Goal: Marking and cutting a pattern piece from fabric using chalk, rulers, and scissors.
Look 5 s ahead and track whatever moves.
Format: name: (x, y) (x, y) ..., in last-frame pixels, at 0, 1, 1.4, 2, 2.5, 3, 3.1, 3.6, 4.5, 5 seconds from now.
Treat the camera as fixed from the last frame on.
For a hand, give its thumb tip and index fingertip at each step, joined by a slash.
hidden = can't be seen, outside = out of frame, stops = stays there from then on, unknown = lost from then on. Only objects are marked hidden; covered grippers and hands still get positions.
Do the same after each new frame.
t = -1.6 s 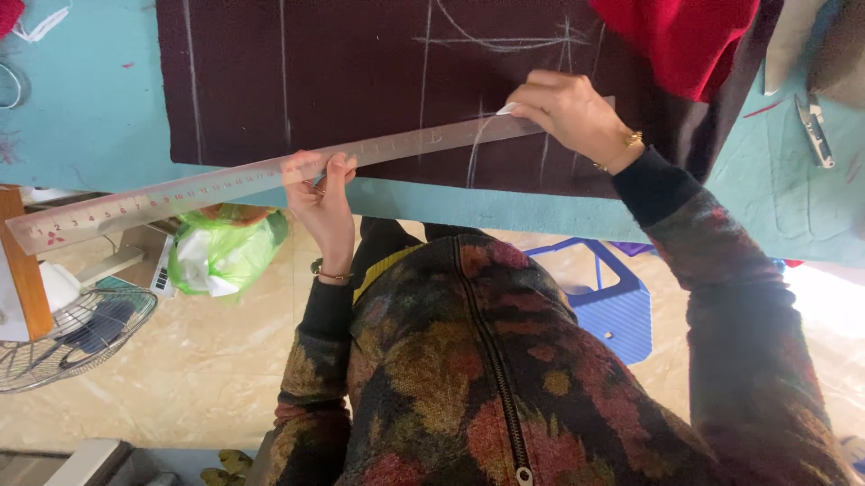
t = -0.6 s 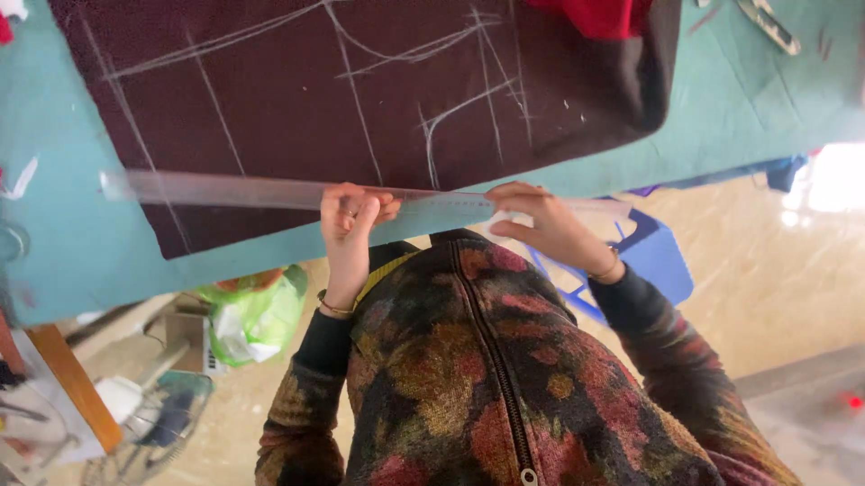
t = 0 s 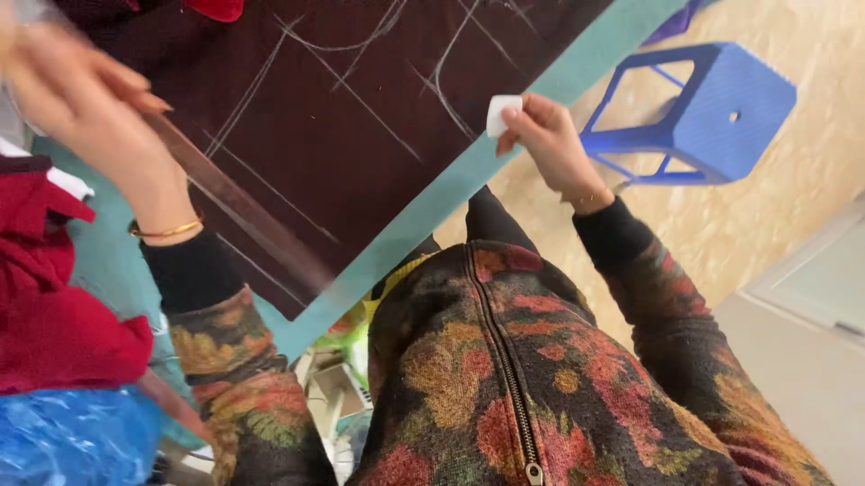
long clear plastic ruler: (176, 146) (359, 29) stops
white tailor's chalk: (503, 115) (464, 47) (455, 60) (450, 110) (448, 73) (450, 104) (452, 114) (452, 84) (482, 118) (451, 101)
left hand: (63, 35)/outside (433, 40)/(463, 20) (433, 41)/(462, 22) (431, 39)/(464, 20) stops
right hand: (502, 112)/(498, 121) (468, 39)/(472, 32) (466, 57)/(461, 48) (459, 101)/(447, 97) (459, 70)/(457, 63) (460, 103)/(449, 95) (462, 114)/(452, 109) (465, 83)/(456, 72) (490, 112)/(477, 112) (459, 101)/(450, 92)

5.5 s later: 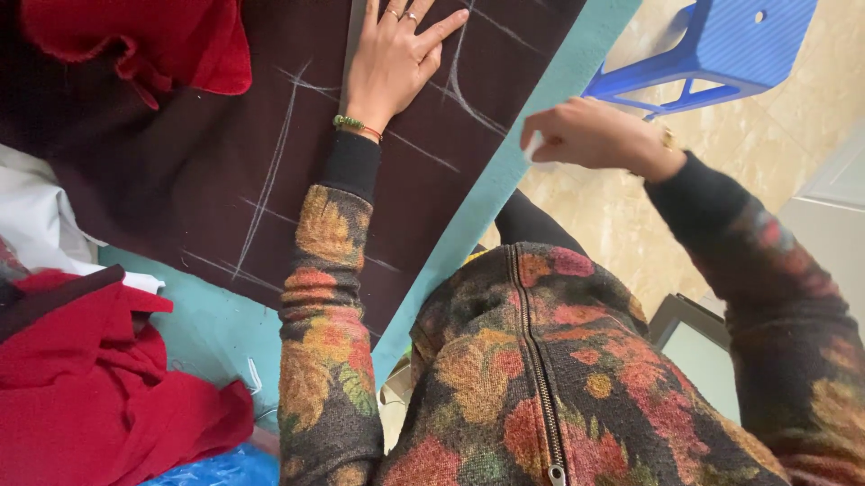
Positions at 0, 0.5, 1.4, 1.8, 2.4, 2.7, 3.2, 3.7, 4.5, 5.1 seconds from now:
long clear plastic ruler: (353, 43) (353, 43) (353, 43) (353, 43) (353, 43) (353, 43) (353, 43) (353, 43) (553, 17) outside
white tailor's chalk: (532, 146) (559, 199) (480, 81) (463, 82) (459, 67) (484, 18) (466, 56) (557, 28) (539, 81) outside
left hand: (437, 39)/(469, 9) (367, 105)/(350, 79) (443, 125)/(444, 92) (441, 124)/(442, 93) (442, 126)/(441, 94) (442, 126)/(442, 95) (445, 128)/(446, 96) (397, 129)/(385, 106) (499, 138)/(483, 147) (524, 61)/(481, 22)
right hand: (536, 152)/(524, 150) (557, 199)/(554, 196) (485, 82)/(479, 47) (467, 83)/(464, 56) (463, 68)/(456, 44) (489, 20)/outside (471, 56)/(465, 36) (562, 36)/(567, 24) (551, 73)/(540, 81) outside

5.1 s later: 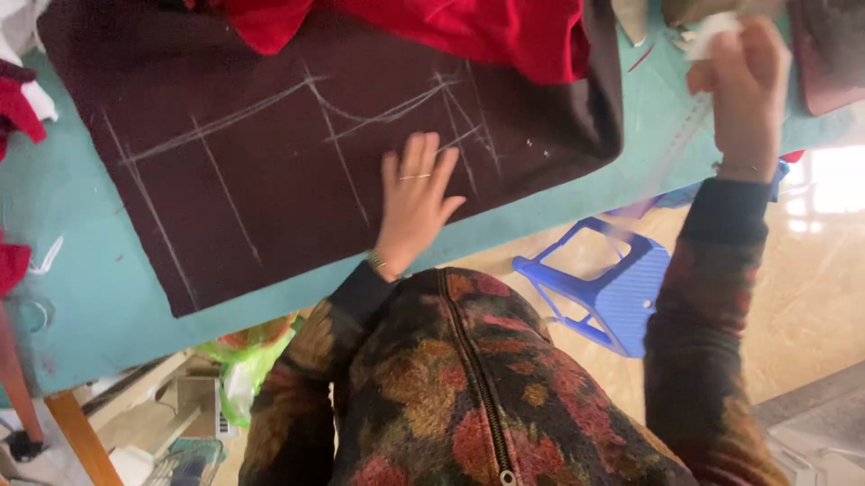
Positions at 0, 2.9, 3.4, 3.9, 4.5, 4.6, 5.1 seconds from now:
long clear plastic ruler: (689, 124) (623, 74) stops
white tailor's chalk: (708, 36) hidden hidden hidden (787, 95) (787, 95) hidden
large tailor's scissors: hidden hidden hidden hidden (508, 197) (468, 231) (363, 256)
left hand: (464, 200)/(451, 154) (375, 234)/(350, 202) (378, 231)/(353, 200) (375, 229)/(355, 200) (522, 301)/(528, 235) (516, 317)/(526, 268) (386, 251)/(388, 270)

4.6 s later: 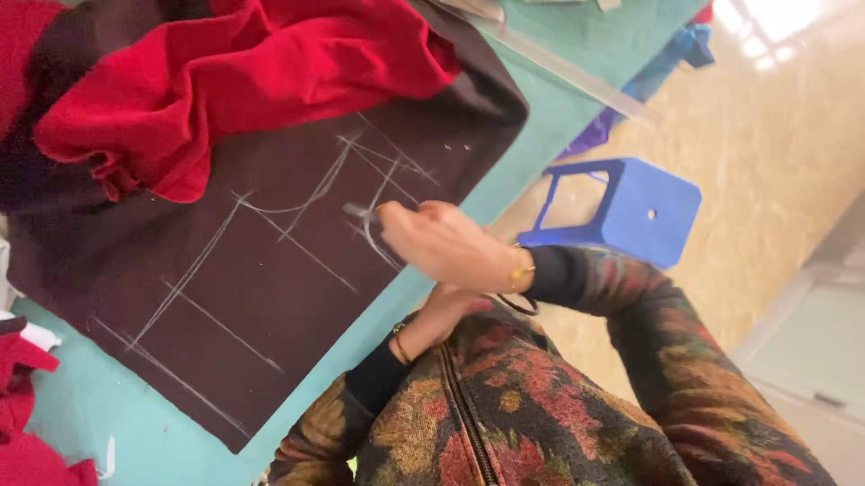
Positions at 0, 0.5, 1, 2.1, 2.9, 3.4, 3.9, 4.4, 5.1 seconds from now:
large tailor's scissors: (426, 246) (362, 312) (379, 326) outside outside outside (288, 482) (253, 468) (216, 453)
left hand: (513, 295)/(501, 246) (379, 297)/(390, 312) (392, 348)/(409, 335) (223, 441)/(226, 440) (230, 446)/(235, 443) (229, 448)/(236, 445) (232, 445)/(239, 443) (232, 452)/(238, 450) (235, 457)/(241, 451)
right hand: (390, 245)/(408, 240) (428, 345)/(424, 294) (400, 362)/(392, 312) outside outside outside outside (254, 481)/(268, 483) (213, 469)/(236, 472)

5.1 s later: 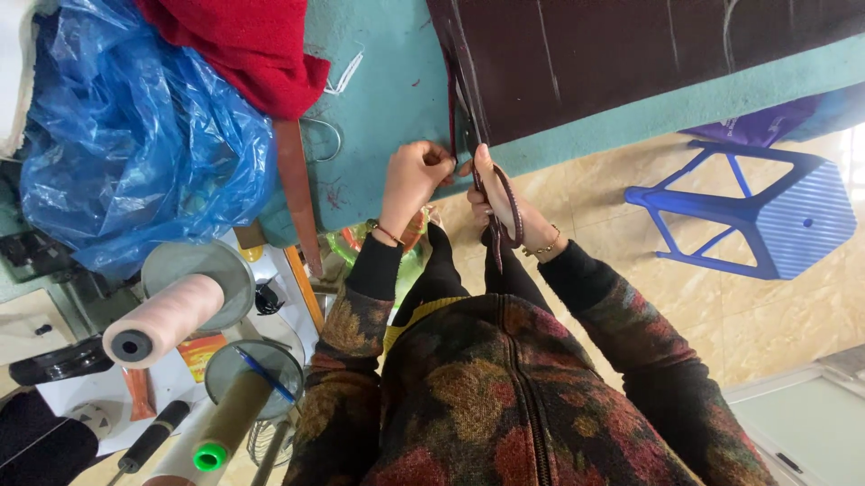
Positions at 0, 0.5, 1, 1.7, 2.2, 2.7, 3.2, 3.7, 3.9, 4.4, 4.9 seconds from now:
large tailor's scissors: (476, 135) (471, 113) (467, 95) (459, 61) (617, 174) (751, 200) (783, 164) (763, 152) (758, 154) (773, 143) (751, 135)
left hand: (454, 165)/(454, 165) (449, 171)/(449, 174) (447, 174)/(447, 176) (445, 175)/(448, 176) (478, 149)/(472, 141) (694, 109)/(703, 93) (717, 83)/(723, 68) (726, 74)/(730, 65) (729, 72)/(731, 64) (738, 63)/(733, 62) (731, 54)/(723, 57)
right hand: (481, 143)/(462, 174) (474, 120)/(456, 155) (468, 101)/(457, 139) (460, 66)/(452, 109) (633, 189)/(603, 185) (782, 212)/(731, 204) (806, 174)/(766, 150) (780, 168)/(751, 147) (772, 169)/(748, 148) (789, 155)/(754, 141) (760, 144)/(728, 162)

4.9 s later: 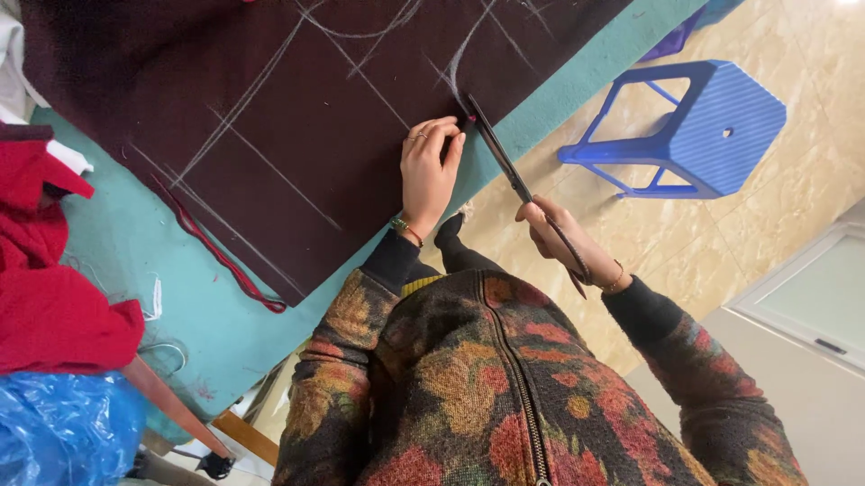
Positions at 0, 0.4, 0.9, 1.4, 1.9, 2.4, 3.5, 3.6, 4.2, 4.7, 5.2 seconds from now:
large tailor's scissors: (522, 192) (500, 190) (481, 190) (461, 186) (442, 169) (428, 157) (428, 106) (430, 106) (442, 80) (446, 73) (452, 72)
dark maroon chalk-marked fabric: (304, 94) (304, 94) (304, 94) (304, 94) (270, 71) stops
left hand: (463, 134)/(459, 138) (446, 128)/(443, 131) (426, 119)/(426, 124) (416, 114)/(419, 120) (407, 105)/(410, 110) (400, 102)/(403, 105) (381, 87)/(384, 88) stops
right hand: (529, 203)/(518, 220) (507, 203)/(491, 221) (487, 205)/(469, 223) (462, 197)/(444, 214) (441, 181)/(419, 196) (425, 168)/(400, 184) (421, 117)/(395, 135) (423, 117)/(396, 136) (431, 90)/(403, 114) (437, 83)/(408, 108) (444, 83)/(414, 108)

